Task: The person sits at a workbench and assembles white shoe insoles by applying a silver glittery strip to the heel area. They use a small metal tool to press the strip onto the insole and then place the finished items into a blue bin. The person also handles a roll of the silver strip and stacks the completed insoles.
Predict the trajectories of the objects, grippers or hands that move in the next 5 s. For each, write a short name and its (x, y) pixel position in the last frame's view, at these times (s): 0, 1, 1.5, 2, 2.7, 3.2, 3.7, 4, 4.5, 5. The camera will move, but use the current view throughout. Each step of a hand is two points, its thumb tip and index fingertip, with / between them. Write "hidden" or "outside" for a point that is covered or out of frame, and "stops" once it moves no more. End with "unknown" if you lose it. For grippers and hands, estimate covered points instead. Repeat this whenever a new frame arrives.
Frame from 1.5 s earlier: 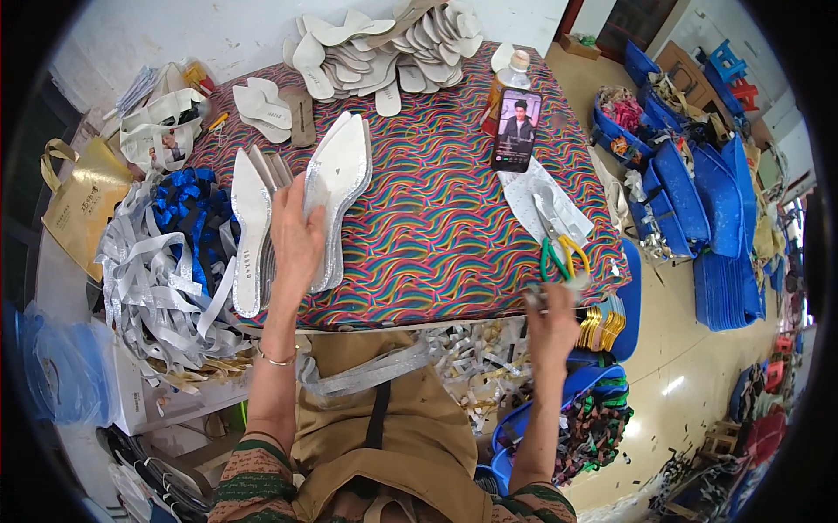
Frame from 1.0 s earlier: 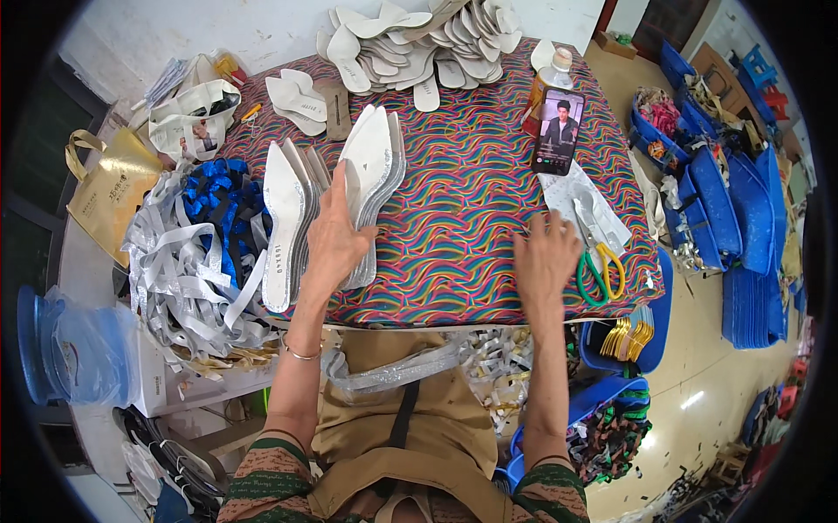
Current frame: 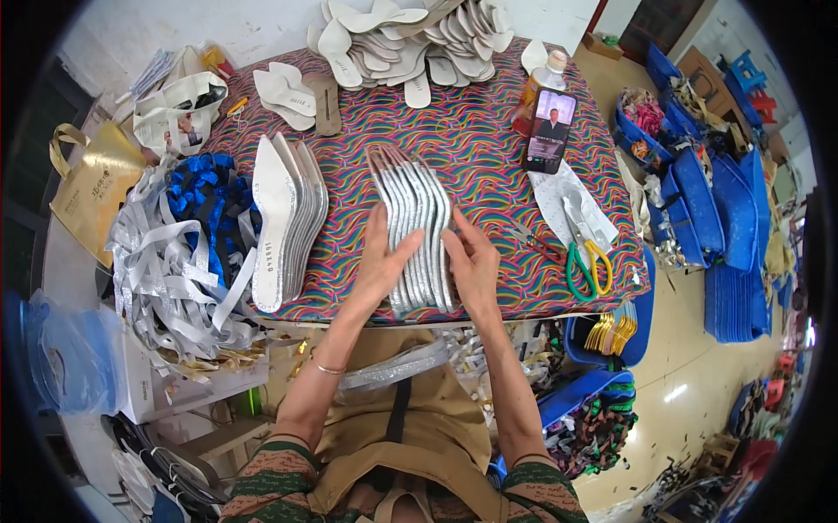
stack of silver-edged white insoles: (415, 231) (428, 198) (426, 225) (424, 217) (426, 219) (423, 215) (424, 218) (423, 217) (424, 217) (431, 200)
left hand: (418, 233)/(389, 203) (425, 259)/(401, 209) (417, 243)/(413, 244) (399, 247)/(408, 239) (388, 173)/(413, 155) (383, 181)/(406, 167) (390, 182)/(416, 168) (379, 182)/(399, 160) (385, 185)/(395, 172) (273, 225)/(242, 200)
right hand: (445, 235)/(453, 215) (437, 254)/(471, 208) (425, 230)/(469, 203) (409, 265)/(466, 207) (406, 264)/(463, 208) (405, 263)/(464, 207) (407, 263)/(464, 208) (408, 264)/(463, 207) (409, 265)/(465, 207) (410, 241)/(470, 192)

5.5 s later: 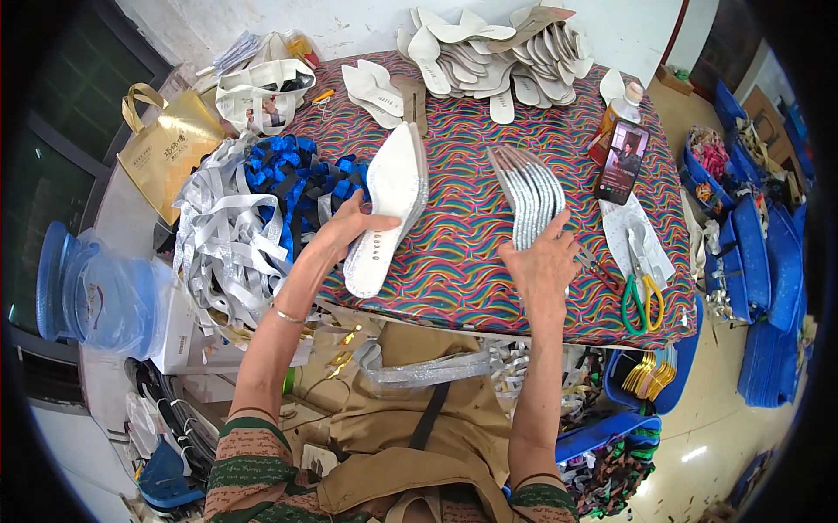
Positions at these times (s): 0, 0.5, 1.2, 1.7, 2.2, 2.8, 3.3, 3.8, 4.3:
stack of silver-edged white insoles: (536, 209) (541, 212) (540, 213) (536, 217) (532, 226) (532, 231) (531, 231) (529, 231) (548, 224)
stack of silver-edged white insoles: (390, 209) (409, 198) (324, 174) (449, 224) (480, 224) (479, 228) (477, 226) (476, 227) (425, 194)
left hand: (397, 221)/(375, 191) (410, 234)/(382, 163) (364, 205)/(346, 165) (438, 207)/(456, 206) (462, 201)/(487, 211) (478, 223)/(484, 214) (479, 218)/(471, 208) (484, 224)/(472, 201) (462, 261)/(447, 196)
right hand: (508, 245)/(571, 213) (515, 248)/(578, 217) (515, 247)/(577, 216) (519, 245)/(578, 213) (532, 243)/(553, 232) (499, 282)/(556, 229) (525, 270)/(553, 233) (534, 262)/(547, 240) (527, 258)/(562, 219)

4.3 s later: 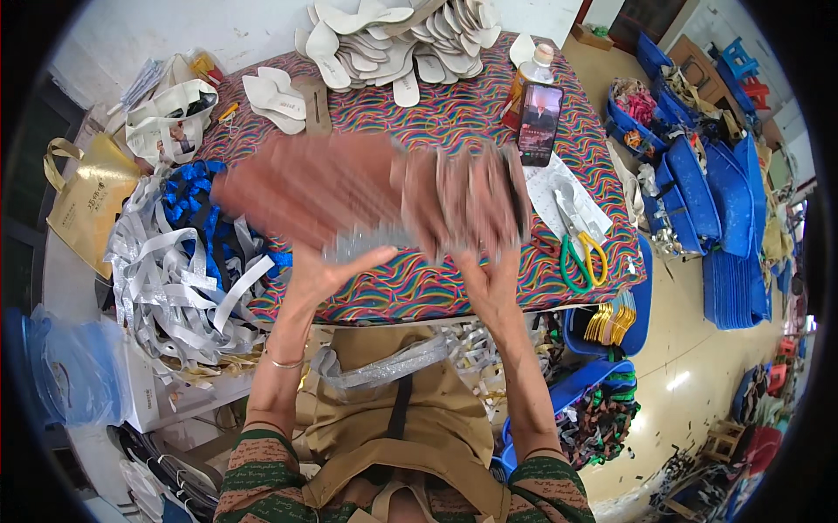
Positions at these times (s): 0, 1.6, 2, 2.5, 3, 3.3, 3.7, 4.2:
stack of silver-edged white insoles: (465, 203) (420, 221) (429, 214) (434, 206) (435, 210) (434, 210) (432, 210) hidden
stack of silver-edged white insoles: (334, 196) (370, 228) (374, 216) (379, 209) (377, 212) (378, 212) (376, 211) hidden
left hand: (382, 257)/(355, 194) (356, 210)/(339, 197) (452, 255)/(463, 236) (458, 256)/(463, 241) stops
right hand: (449, 241)/(479, 196) (423, 260)/(465, 223) (426, 277)/(462, 230) (642, 196)/(641, 194) (627, 195)/(627, 193) (625, 195)/(624, 194) (623, 200)/(624, 200) (631, 195)/(629, 197)

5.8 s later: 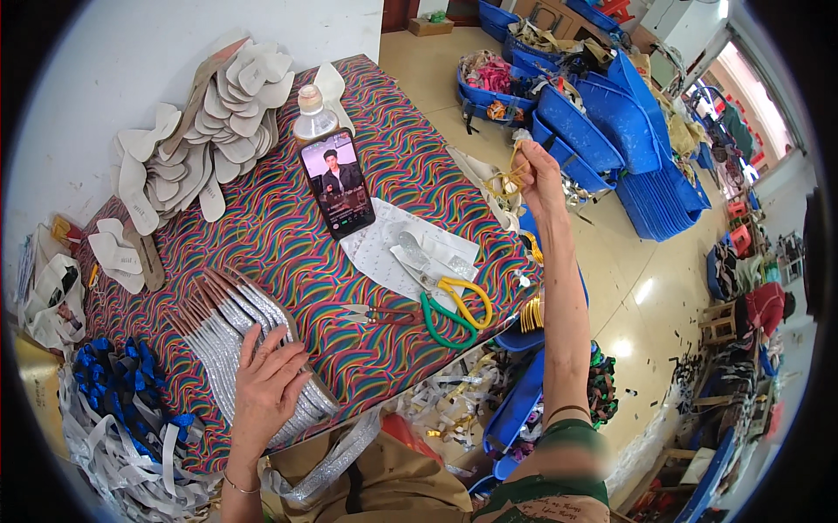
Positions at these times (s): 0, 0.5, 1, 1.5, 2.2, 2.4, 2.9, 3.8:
stack of silver-edged white insoles: (267, 337) (267, 341) (267, 341) (267, 341) (267, 341) (267, 341) (267, 341) (286, 382)
stack of silver-edged white insoles: (223, 358) (230, 366) (230, 366) (230, 366) (230, 366) (230, 366) (230, 366) (246, 399)
yellow rubber band: (508, 177) (418, 264) (339, 333) (312, 343) (338, 353) (334, 372) (331, 408) (291, 417)
small bunch of yellow rubber bands: (511, 174) (436, 248) (361, 303) (431, 212) (411, 200) stops
left hand: (305, 377)/(305, 362) (311, 378)/(319, 351) (326, 360)/(326, 351) (315, 360)/(319, 354) (307, 371)/(314, 368) (300, 368)/(307, 371) (321, 474)/(313, 473) (228, 418)/(233, 403)
right hand: (527, 148)/(520, 148) (448, 192)/(438, 197) (366, 253)/(353, 257) (431, 191)/(428, 187) (371, 340)/(374, 345) (365, 358)/(370, 350) (341, 350)/(337, 342) (341, 388)/(327, 380)

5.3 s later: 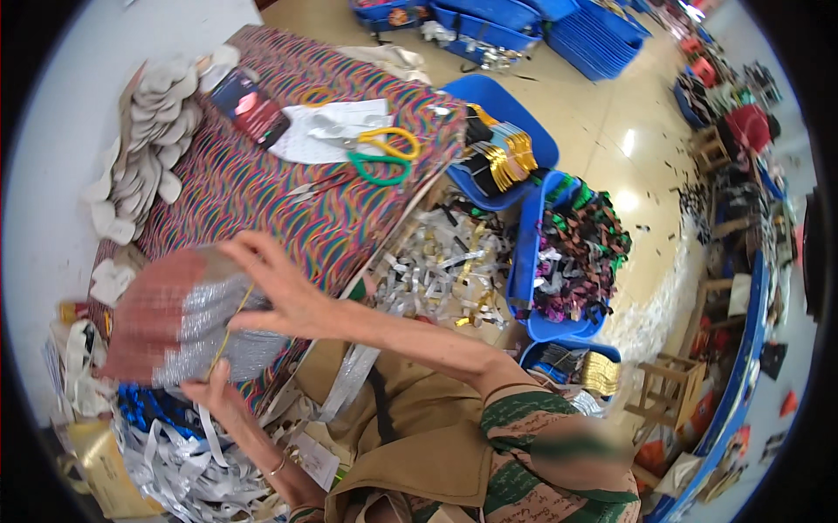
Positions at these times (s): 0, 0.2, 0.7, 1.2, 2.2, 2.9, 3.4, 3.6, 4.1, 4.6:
stack of silver-edged white insoles: (213, 298) (234, 308) (451, 265) (613, 335) (575, 409) (565, 363) (560, 371) hidden hidden hidden
stack of silver-edged white insoles: (194, 350) (202, 362) (379, 283) (601, 318) (572, 393) (543, 354) (544, 384) hidden hidden hidden
yellow rubber band: (229, 329) (244, 333) (381, 291) (588, 327) (577, 399) hidden hidden hidden hidden hidden
bunch of silver glitter strips: (351, 377) (351, 377) (351, 377) (351, 377) (351, 377) (351, 377) (351, 377) (351, 377) (337, 402) (346, 371)
left hand: (221, 360)/(186, 338) (236, 363)/(194, 334) (349, 312)/(330, 261) (584, 362)/(589, 327) (546, 298)/(543, 284) (472, 313)/(471, 294) (285, 369)/(277, 352) (252, 395)/(244, 382) (247, 450)/(239, 441) (340, 405)/(319, 390)
right hand: (238, 329)/(228, 242) (257, 337)/(238, 244) (412, 311)/(416, 229) (569, 346)/(556, 328) (566, 411)/(558, 400) (531, 369)/(531, 371) (513, 296)/(508, 289) (426, 255)/(418, 250) (309, 378)/(291, 378) (350, 372)/(334, 369)

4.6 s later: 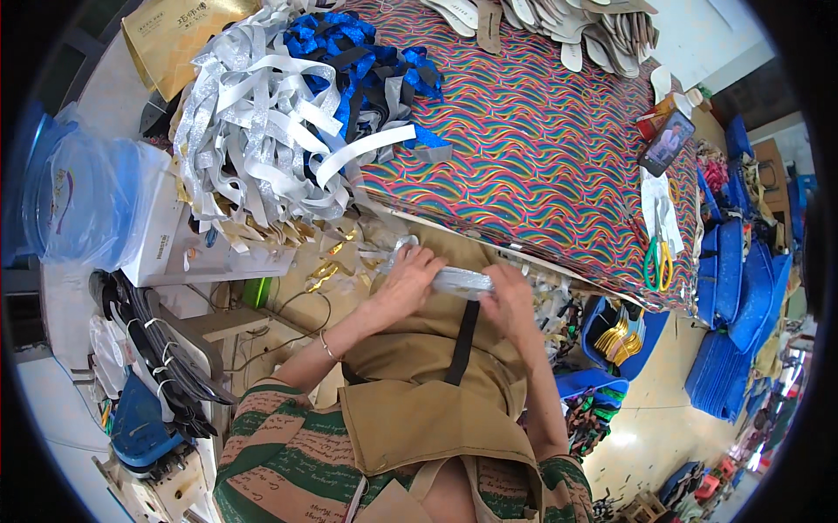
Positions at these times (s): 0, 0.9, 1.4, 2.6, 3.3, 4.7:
bunch of silver glitter strips: (458, 280) (581, 165) (556, 86) (70, 117) (165, 146) (239, 102)
left hand: (427, 286)/(443, 262) (516, 193)/(513, 39) (660, 106)/(663, 40) unknown
right hand: (483, 293)/(484, 276) (620, 178)/(612, 142) (580, 187)/(591, 118) unknown

